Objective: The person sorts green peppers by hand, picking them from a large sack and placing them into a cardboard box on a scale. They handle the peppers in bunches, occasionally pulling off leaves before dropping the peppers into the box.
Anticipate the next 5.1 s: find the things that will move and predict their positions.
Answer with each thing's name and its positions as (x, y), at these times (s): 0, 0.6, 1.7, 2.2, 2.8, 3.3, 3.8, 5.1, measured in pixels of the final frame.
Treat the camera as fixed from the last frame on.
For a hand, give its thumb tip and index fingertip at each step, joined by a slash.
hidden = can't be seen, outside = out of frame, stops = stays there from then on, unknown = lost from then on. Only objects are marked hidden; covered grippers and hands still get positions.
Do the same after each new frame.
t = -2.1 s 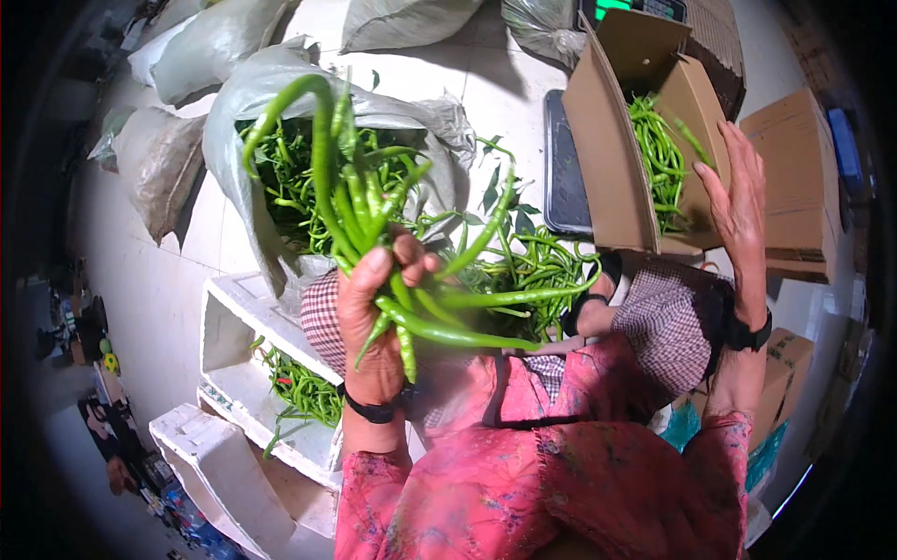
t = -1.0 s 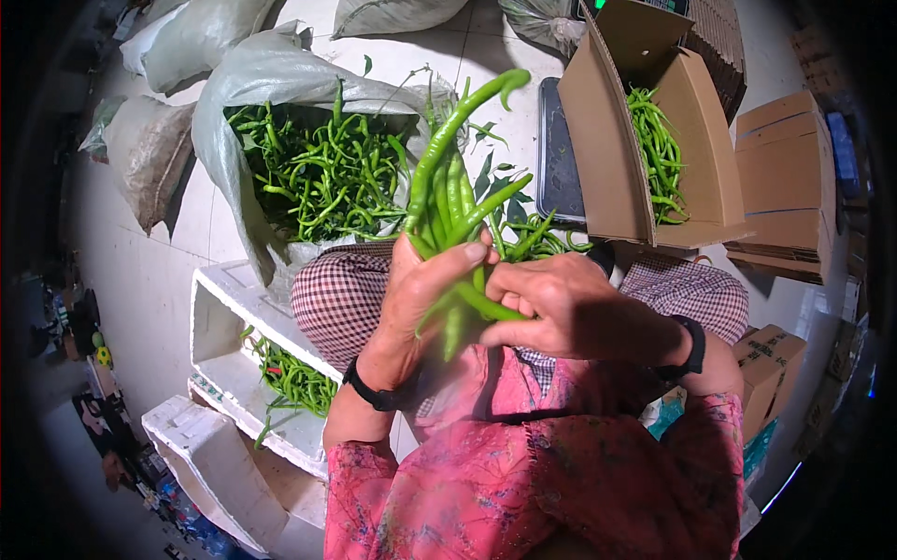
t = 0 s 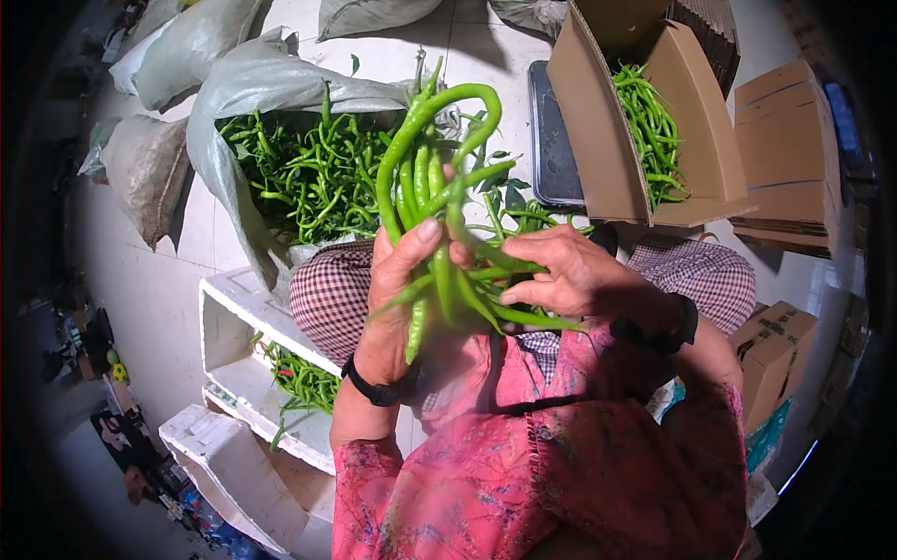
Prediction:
bunch of green peppers: (428, 203) (412, 198) (360, 191) (381, 183) (457, 209) (430, 195) (458, 188) (516, 198)
small bunch of green peppers: (498, 263) (507, 280) (630, 191) (679, 148) hidden hidden hidden hidden
left hand: (432, 222)/(435, 175) (435, 211)/(433, 174) (376, 198)/(375, 170) (402, 208)/(399, 170) (488, 244)/(483, 207) (454, 211)/(448, 178) (496, 238)/(474, 196) (497, 224)/(500, 213)
right hand: (514, 296)/(503, 272) (522, 327)/(519, 300) (644, 231)/(585, 195) (673, 181)/(634, 136) (523, 226)/(511, 183) (529, 169)/(512, 152) (509, 246)/(494, 203) (524, 204)/(512, 203)

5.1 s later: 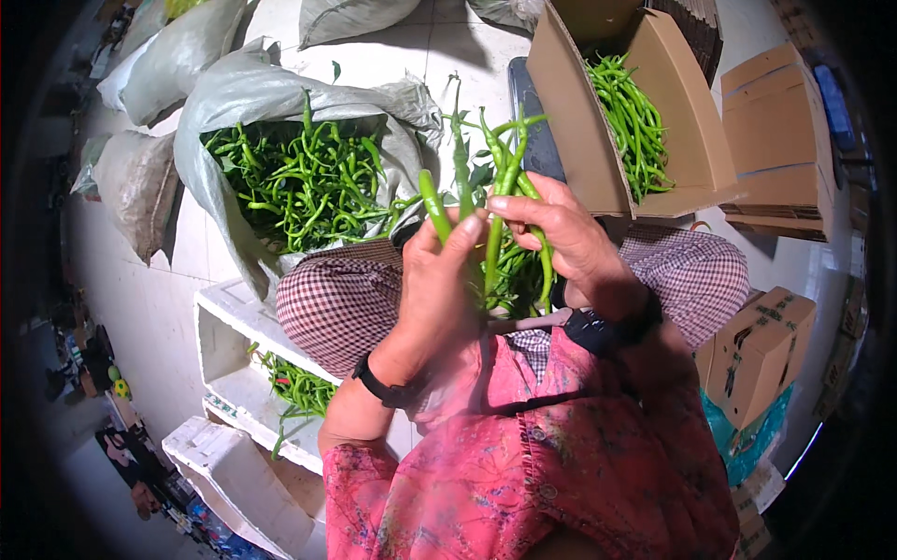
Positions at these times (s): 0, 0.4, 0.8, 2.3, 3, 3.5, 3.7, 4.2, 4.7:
bunch of green peppers: (493, 196) (544, 207) (519, 200) (465, 221) (528, 187) (561, 224) (565, 225) (564, 222) (581, 204)
left hand: (475, 223)/(479, 212) (436, 215)/(431, 193) (512, 244)/(506, 210) (459, 203)/(469, 192) (478, 220)/(471, 186) (397, 182)/(458, 163) (396, 185)/(466, 164) (403, 187)/(472, 170) (426, 203)/(479, 192)
right hand: (500, 202)/(490, 201) (549, 174)/(524, 174) (520, 197)/(503, 190) (512, 286)/(486, 241) (517, 195)/(504, 162) (604, 237)/(543, 218) (563, 213)/(524, 189) (563, 215)/(536, 176) (574, 206)/(570, 148)

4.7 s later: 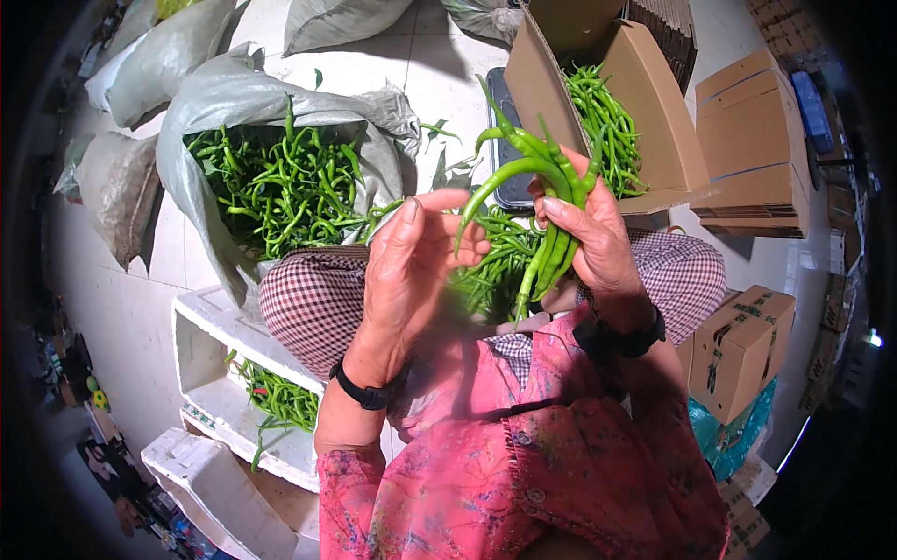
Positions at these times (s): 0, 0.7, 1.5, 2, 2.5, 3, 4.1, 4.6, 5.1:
bunch of green peppers: (558, 203) (581, 184) hidden hidden hidden hidden hidden hidden hidden
pile of green peppers: (498, 266) (498, 266) (498, 266) (503, 259) (510, 257) (500, 263) outside (250, 457) hidden
left hand: (408, 201)/(458, 192) (404, 211)/(417, 210) (444, 222)/(424, 221) (487, 265)/(481, 207) (507, 275)/(486, 237) (494, 264)/(488, 230) (171, 533)/(117, 463) (252, 428)/(235, 416) (251, 274)/(209, 271)
right hand: (552, 205)/(547, 150) (584, 169)/(542, 151) (702, 151)/(683, 144) (512, 273)/(508, 292) (509, 275)/(499, 278) (488, 283)/(484, 270) (270, 552)/(206, 515) (265, 430)/(253, 400) (393, 162)/(398, 162)

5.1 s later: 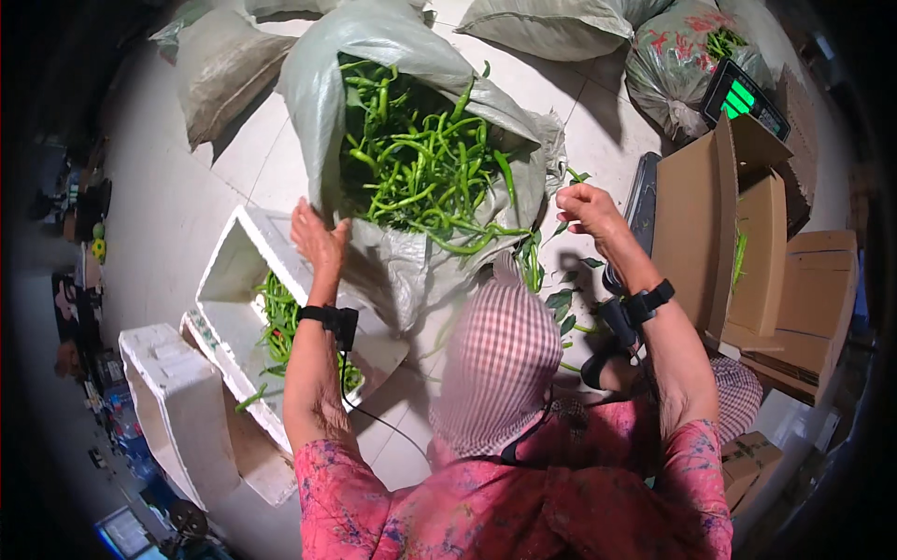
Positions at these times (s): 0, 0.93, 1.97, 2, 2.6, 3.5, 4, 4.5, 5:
large open woven sack of peppers: (413, 140) (430, 157) (438, 143) stops
bunch of green peppers: hidden hidden (493, 184) (498, 184) (497, 190) (496, 187) (460, 168) (447, 146) (412, 159)
left hand: (343, 224)/(302, 199) (326, 292)/(312, 259) (482, 181)/(468, 156) (486, 184)/(472, 154) (496, 184)/(484, 160) (507, 207)/(495, 163) (476, 195)/(451, 161) (466, 165)/(443, 138) (429, 168)/(420, 148)
right hand: (558, 199)/(559, 199) (582, 186)/(577, 181) (534, 176)/(523, 185) (533, 178)/(521, 186) (515, 200)/(514, 181) (514, 226)/(520, 195) (486, 206)/(463, 162) (460, 192)/(436, 143) (532, 225)/(524, 210)

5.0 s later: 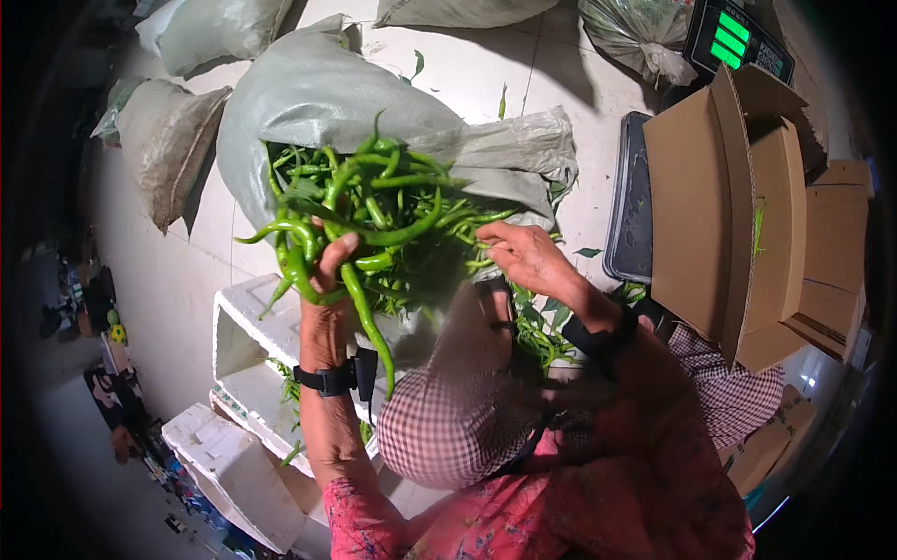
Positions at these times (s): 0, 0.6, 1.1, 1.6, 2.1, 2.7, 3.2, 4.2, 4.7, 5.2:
bunch of green peppers: (336, 231) (247, 270) (197, 315) (268, 354) (361, 387) (425, 375) (410, 374) (424, 372) (427, 404) (446, 410)
green pepper with leaf: hidden hidden (198, 160) (287, 140) (429, 166) (661, 205) (764, 218) (698, 261) (757, 313) hidden
hooked green pepper: hidden hidden (185, 263) (254, 297) (375, 344) (463, 342) (449, 338) (451, 338) (468, 370) (500, 385)
long green pepper: (357, 297) (253, 343) (215, 402) (280, 439) (356, 450) (414, 432) (401, 440) (406, 440) (422, 456) (444, 461)
left hand: (354, 240)/(343, 209) (235, 261)/(247, 225) (168, 313)/(173, 247) (230, 362)/(230, 239) (342, 412)/(356, 279) (435, 394)/(455, 244) (403, 401)/(430, 277) (411, 388)/(435, 259) (435, 414)/(462, 278) (472, 431)/(503, 291)
right hand: (496, 254)/(484, 235) (535, 267)/(529, 258) (521, 268)/(507, 254) (518, 331)/(508, 262) (529, 215)/(521, 161) (652, 194)/(638, 208) (782, 176)/(769, 184) (719, 237)/(687, 221) (717, 333)/(732, 303) (626, 354)/(629, 326)

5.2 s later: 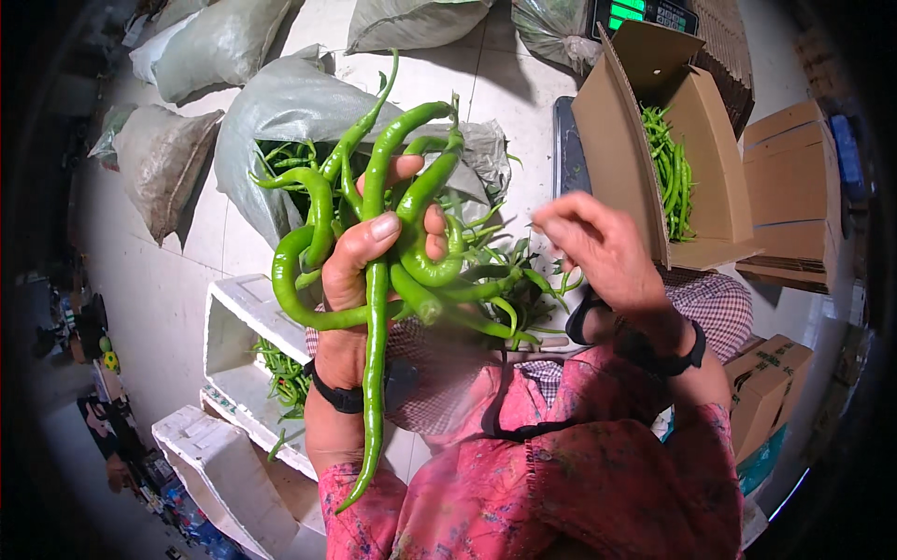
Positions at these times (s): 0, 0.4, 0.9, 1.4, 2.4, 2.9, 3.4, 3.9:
bunch of green peppers: (376, 231) (375, 235) (348, 231) (378, 239) (365, 225) (387, 224) (403, 217) (417, 207)
hooked green pepper: (412, 210) (482, 183) (572, 174) (695, 153) hidden hidden hidden hidden
long green pepper: (377, 287) (399, 278) (368, 260) (413, 276) (657, 181) (711, 185) (695, 127) (633, 141)
left hand: (386, 221)/(413, 158) (418, 206)/(417, 154) (369, 196)/(388, 153) (421, 211)/(440, 167) (427, 183)/(430, 163) (431, 205)/(430, 178) (455, 207)/(445, 158) (476, 205)/(462, 165)
right hand: (541, 234)/(548, 224) (489, 160)/(457, 178) (586, 161)/(554, 171) (717, 177)/(719, 157) (562, 197)/(563, 165) (701, 192)/(687, 169) (702, 121)/(712, 97) (640, 163)/(664, 129)

